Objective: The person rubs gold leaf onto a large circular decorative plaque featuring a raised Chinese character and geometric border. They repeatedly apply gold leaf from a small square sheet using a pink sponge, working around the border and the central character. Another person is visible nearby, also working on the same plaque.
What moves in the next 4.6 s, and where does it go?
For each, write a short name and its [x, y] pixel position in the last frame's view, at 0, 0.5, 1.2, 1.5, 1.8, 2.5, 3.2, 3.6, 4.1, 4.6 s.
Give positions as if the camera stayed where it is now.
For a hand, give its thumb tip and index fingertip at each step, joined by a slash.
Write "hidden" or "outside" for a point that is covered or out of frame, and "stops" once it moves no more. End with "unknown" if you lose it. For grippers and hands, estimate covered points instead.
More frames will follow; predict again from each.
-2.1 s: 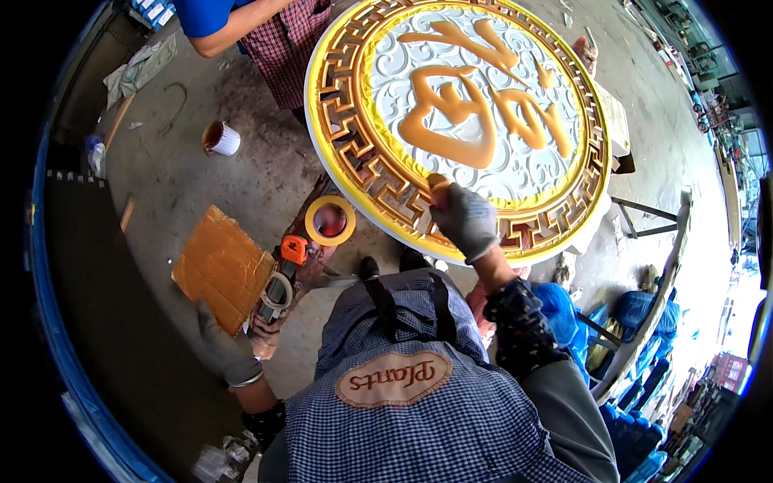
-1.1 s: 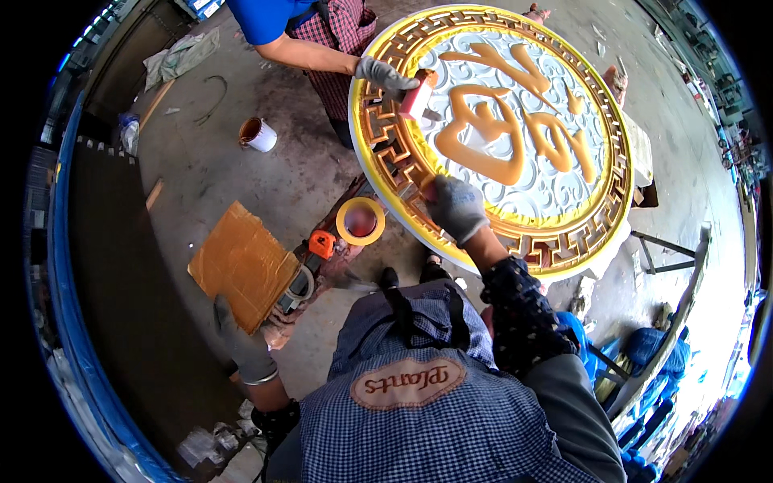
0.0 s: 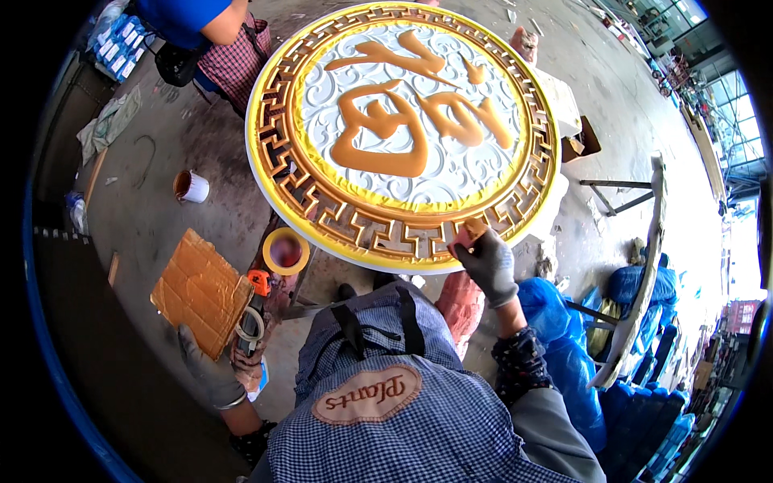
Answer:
gold-coated cardboard square: [202, 292] [204, 292] [200, 288] [208, 278] [204, 280] [208, 285] [218, 279] [216, 290] [219, 297] [215, 324]
pink sponge: [470, 234] [446, 237] [434, 242] [505, 225] [478, 218] [485, 217] [400, 232] [243, 317] [238, 319] [227, 356]
left hand: [208, 335]/[182, 322] [230, 332]/[185, 323] [223, 331]/[183, 319] [227, 324]/[186, 308] [226, 323]/[182, 309] [225, 327]/[191, 316] [199, 318]/[211, 301] [206, 324]/[219, 303] [234, 331]/[228, 316] [211, 372]/[219, 354]
right hand: [453, 245]/[467, 234] [449, 245]/[446, 229] [444, 243]/[442, 232] [495, 228]/[504, 217] [474, 224]/[483, 211] [485, 224]/[489, 215] [397, 241]/[392, 218] [256, 324]/[226, 303] [262, 313]/[232, 303] [269, 306]/[252, 286]

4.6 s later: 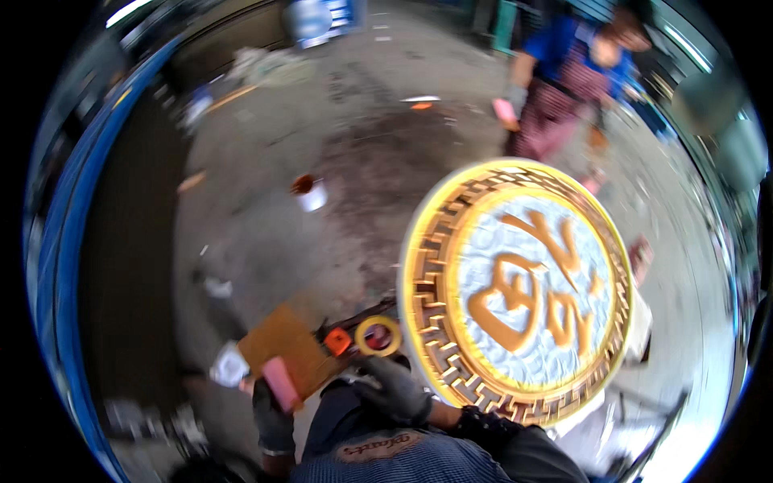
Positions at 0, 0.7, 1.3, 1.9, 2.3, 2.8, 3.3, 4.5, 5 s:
gold-coated cardboard square: [287, 354] [294, 322] [328, 356] [344, 421] [370, 461] [427, 464] [485, 478] [615, 377] [631, 348]
pink sponge: [280, 383] [271, 338] [300, 360] [310, 408] [339, 448] [394, 461] [465, 475] [607, 374] [630, 331]
left hand: [256, 383]/[273, 376] [243, 353]/[258, 353] [266, 417]/[283, 417] outside outside outside outside [608, 411]/[606, 413] [644, 384]/[637, 384]
right hand: [357, 385]/[353, 362] [291, 403]/[290, 385] [305, 469]/[308, 454] outside outside outside outside [657, 404]/[656, 399] [660, 369]/[657, 368]

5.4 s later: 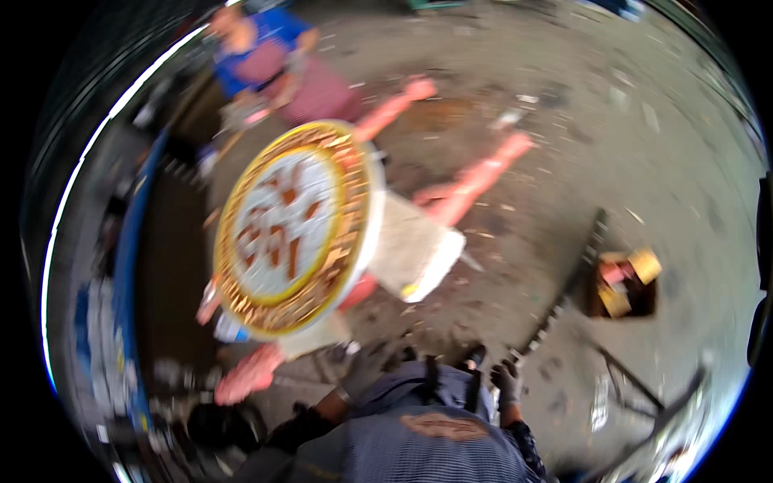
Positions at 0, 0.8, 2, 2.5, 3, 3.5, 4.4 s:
left hand: [396, 355]/[400, 350] [293, 355]/[307, 355] [254, 360]/[265, 360] [249, 378]/[262, 374] [250, 382]/[264, 377] [265, 380]/[272, 378] [251, 352]/[259, 350]
right hand: [503, 364]/[504, 358] [325, 348]/[317, 338] [271, 374]/[258, 363] [268, 390]/[260, 386] [273, 396]/[265, 392] [276, 394]/[270, 388] [249, 373]/[236, 361]

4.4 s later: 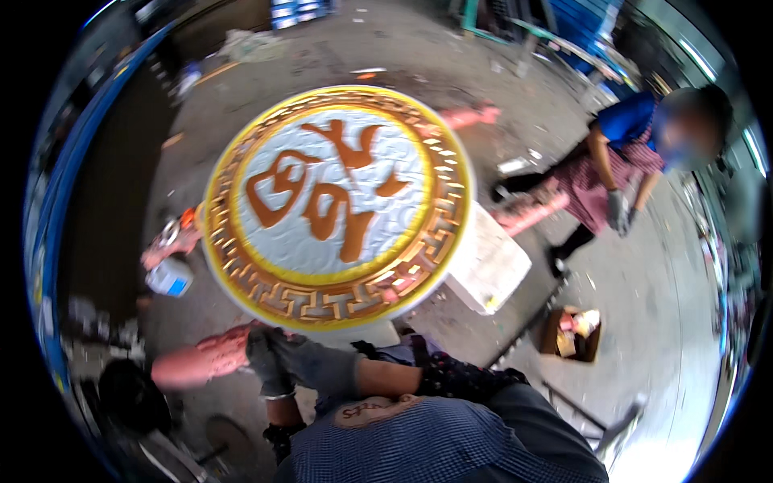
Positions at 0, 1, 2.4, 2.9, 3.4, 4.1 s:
left hand: [255, 330]/[269, 329] [450, 346]/[474, 305] [555, 357]/[579, 344] [542, 391]/[566, 383] [465, 436]/[480, 424] [442, 425]/[450, 410]
right hand: [288, 371]/[267, 351] [485, 307]/[469, 287] [585, 329]/[578, 326] [585, 359]/[581, 350] [574, 404]/[580, 390] [449, 444]/[469, 406]

